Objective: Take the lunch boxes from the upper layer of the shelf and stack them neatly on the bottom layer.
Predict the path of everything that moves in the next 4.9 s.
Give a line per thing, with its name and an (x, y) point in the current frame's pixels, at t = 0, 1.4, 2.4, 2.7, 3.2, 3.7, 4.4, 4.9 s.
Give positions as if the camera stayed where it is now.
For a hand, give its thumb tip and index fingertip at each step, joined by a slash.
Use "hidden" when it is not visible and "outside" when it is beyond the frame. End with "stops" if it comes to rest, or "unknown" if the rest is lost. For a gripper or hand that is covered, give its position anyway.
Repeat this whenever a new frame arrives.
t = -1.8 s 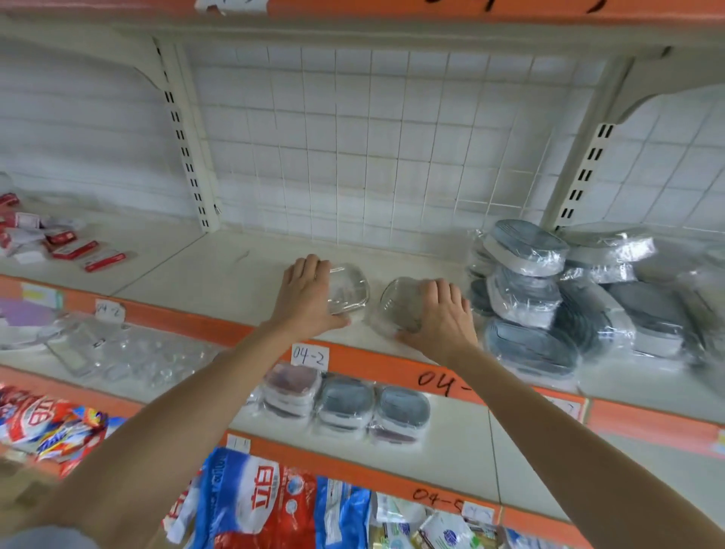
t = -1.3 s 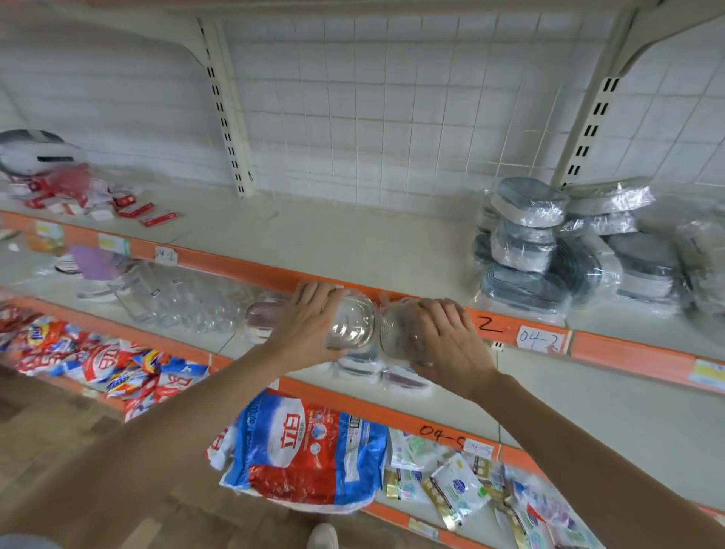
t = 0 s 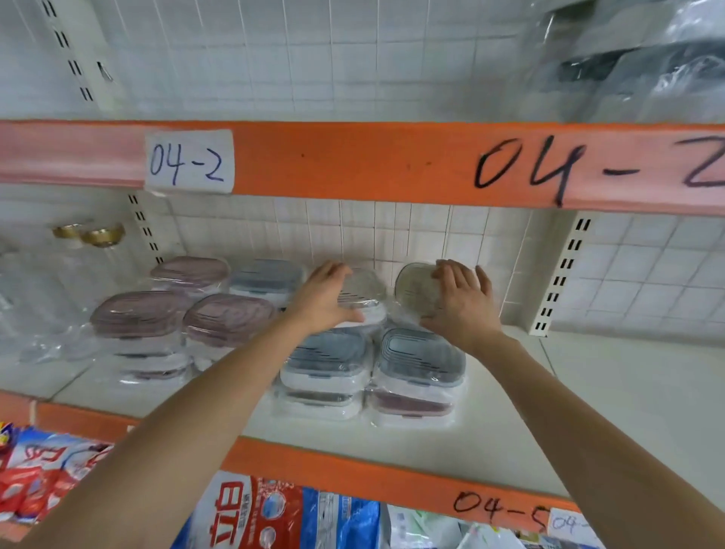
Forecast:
blue-lidded lunch box: outside outside outside outside outside outside (207, 67) outside
blue-lidded lunch box: (682, 12) (682, 12) (682, 12) (682, 12) (682, 12) (649, 6) (386, 72) (415, 25)
left hand: (365, 318)/(350, 272) (530, 363)/(497, 371) outside outside (584, 12)/outside (466, 19)/outside (225, 109)/(217, 62) (180, 90)/outside
right hand: (419, 313)/(433, 267) (622, 414)/(595, 400) outside outside outside outside (360, 121)/(393, 57) (454, 205)/(415, 6)

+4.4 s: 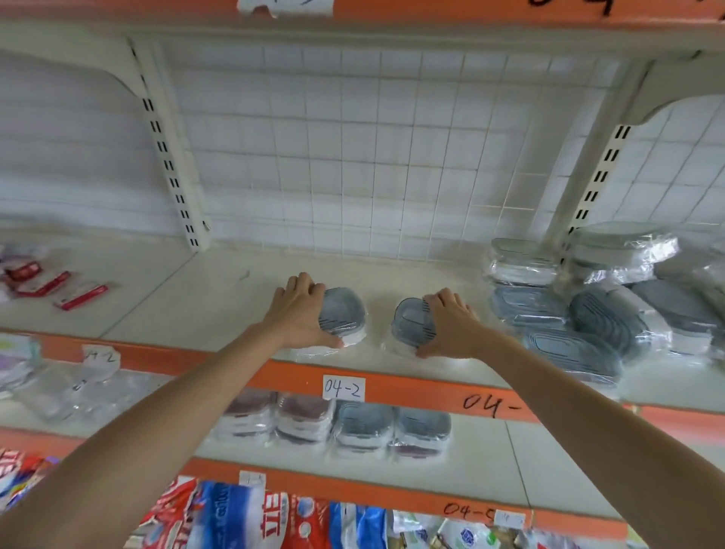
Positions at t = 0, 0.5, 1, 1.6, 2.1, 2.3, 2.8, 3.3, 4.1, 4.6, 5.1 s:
blue-lidded lunch box: (333, 316) (353, 383) (375, 508) (380, 419) (376, 408) stops
blue-lidded lunch box: (423, 325) (444, 392) (462, 522) (439, 425) (431, 407) (432, 406) (436, 415) stops
blue-lidded lunch box: (572, 358) (572, 358) (572, 358) (572, 358) (572, 358) (572, 358) (572, 358) (572, 358) (475, 343) (444, 341) (486, 362)
blue-lidded lunch box: (529, 307) (529, 307) (529, 307) (529, 307) (529, 307) (529, 307) (529, 307) (529, 307) (521, 311) (513, 321) (595, 343)
left hand: (346, 344)/(326, 292) (385, 425)/(338, 354) outside/(363, 475) (389, 440)/(378, 399) (381, 427)/(375, 392) (380, 427)/(373, 394) (405, 495)/(409, 483) (601, 456)/(590, 457) (491, 361)/(472, 322) (456, 366)/(437, 320) (494, 401)/(459, 325)
right hand: (412, 353)/(422, 298) (459, 438)/(446, 363) outside/(463, 503) (436, 445)/(437, 403) (431, 434)/(431, 408) (431, 435)/(433, 408) (463, 508)/(458, 477) (628, 498)/(608, 484) (529, 324)/(530, 299) (502, 343)/(515, 305) (564, 380)/(594, 307)

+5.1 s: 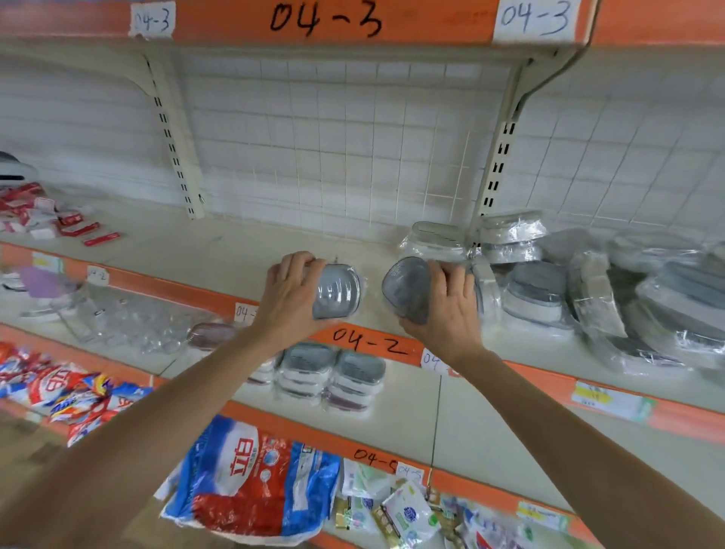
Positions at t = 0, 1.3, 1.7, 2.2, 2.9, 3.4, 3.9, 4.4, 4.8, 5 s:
blue-lidded lunch box: (327, 292) (423, 425) (419, 389) stops
blue-lidded lunch box: (421, 290) (470, 440) (466, 399) stops
green-lidded lunch box: (437, 238) (437, 238) (437, 238) (437, 238) (437, 238) (437, 238) (440, 238) (442, 245) (365, 256) (338, 271)
blue-lidded lunch box: (487, 289) (487, 289) (487, 289) (487, 289) (487, 289) (487, 289) (472, 268) (470, 280) (421, 283) (418, 297)
left hand: (339, 327)/(320, 266) (426, 436)/(424, 410) (423, 394)/(419, 373) (417, 426)/(419, 418) (445, 435)/(434, 435) (442, 312)/(431, 315) (426, 248)/(424, 239) (433, 259)/(432, 233) (360, 270)/(358, 246) (334, 285)/(337, 257)
right hand: (399, 320)/(432, 264) (471, 457)/(469, 438) (464, 414)/(462, 390) (457, 452)/(459, 433) (503, 492)/(502, 467) (507, 350)/(505, 328) (454, 300)/(461, 265) (464, 291)/(462, 260) (429, 280)/(419, 259) (427, 284)/(418, 274)

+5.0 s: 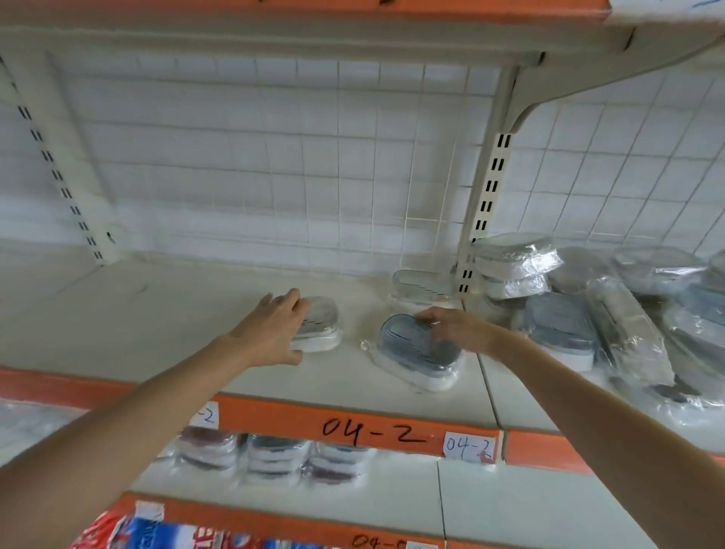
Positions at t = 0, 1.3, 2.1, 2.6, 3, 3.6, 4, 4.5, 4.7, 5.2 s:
green-lidded lunch box: (310, 324) (418, 502) (418, 522) (409, 476) (412, 482) stops
blue-lidded lunch box: (417, 350) (521, 522) (482, 526) (472, 483) stops
green-lidded lunch box: (515, 256) (515, 256) (515, 256) (515, 256) (515, 256) (515, 256) (515, 256) (513, 259) (514, 257) (378, 265)
left hand: (310, 348)/(308, 309) outside/(398, 462) (416, 539)/(417, 504) (401, 505)/(410, 462) outside/(425, 538) (516, 501)/(501, 488) (536, 355)/(520, 349) (496, 280)/(508, 231) (502, 279)/(506, 240) (359, 278)/(357, 255)
right hand: (428, 334)/(412, 319) outside/(523, 476) outside/(481, 507) (460, 516)/(464, 473) outside/(466, 535) outside/(593, 544) (617, 416)/(620, 389) (574, 283)/(570, 266) (572, 271)/(570, 255) (442, 263)/(436, 250)

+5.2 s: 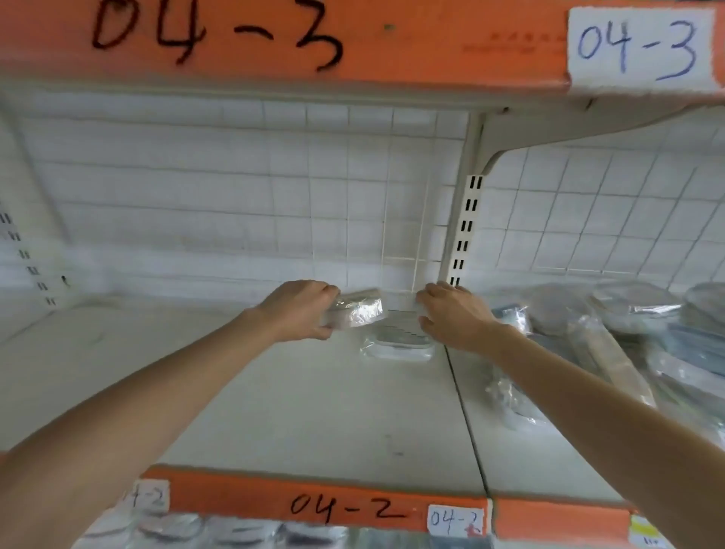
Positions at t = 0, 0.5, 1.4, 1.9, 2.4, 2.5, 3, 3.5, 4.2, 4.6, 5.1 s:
green-lidded lunch box: (352, 309) (306, 346) (356, 415) outside outside outside (409, 478) (403, 472) (412, 498) stops
green-lidded lunch box: (399, 341) (393, 331) (450, 434) outside outside outside (465, 487) (458, 483) (475, 503) stops
left hand: (332, 324)/(329, 299) (292, 360)/(301, 328) (373, 456)/(341, 375) outside outside outside/(399, 526) (422, 495)/(396, 452) (407, 482)/(400, 449) outside outside (548, 441)/(532, 428)
right hand: (418, 307)/(412, 292) (388, 347)/(392, 320) (440, 463)/(431, 378) outside outside outside/(493, 542) (458, 495)/(464, 455) (451, 493)/(453, 458) outside outside (608, 486)/(598, 455)

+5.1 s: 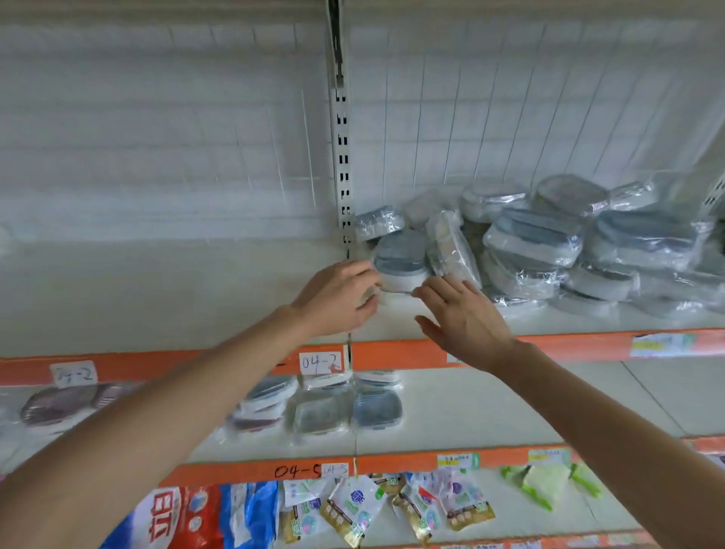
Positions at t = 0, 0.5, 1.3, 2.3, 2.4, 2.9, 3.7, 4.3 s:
blue-lidded lunch box: (378, 223) (380, 219) (211, 278) (216, 296) (221, 295) (284, 378) (327, 462) (331, 400)
blue-lidded lunch box: (401, 259) (403, 259) (312, 285) (306, 279) (307, 277) (369, 343) (410, 461) (379, 391)
left hand: (377, 292)/(376, 288) (376, 238)/(371, 212) (210, 317)/(211, 282) (222, 325)/(213, 263) (233, 327)/(214, 261) (298, 416)/(272, 335) (340, 490)/(317, 427) (339, 419)/(325, 385)
right hand: (420, 318)/(421, 301) (393, 311)/(408, 271) (344, 323)/(323, 284) (291, 304)/(307, 252) (296, 306)/(308, 249) (378, 394)/(375, 314) (407, 491)/(403, 423) (375, 408)/(380, 376)

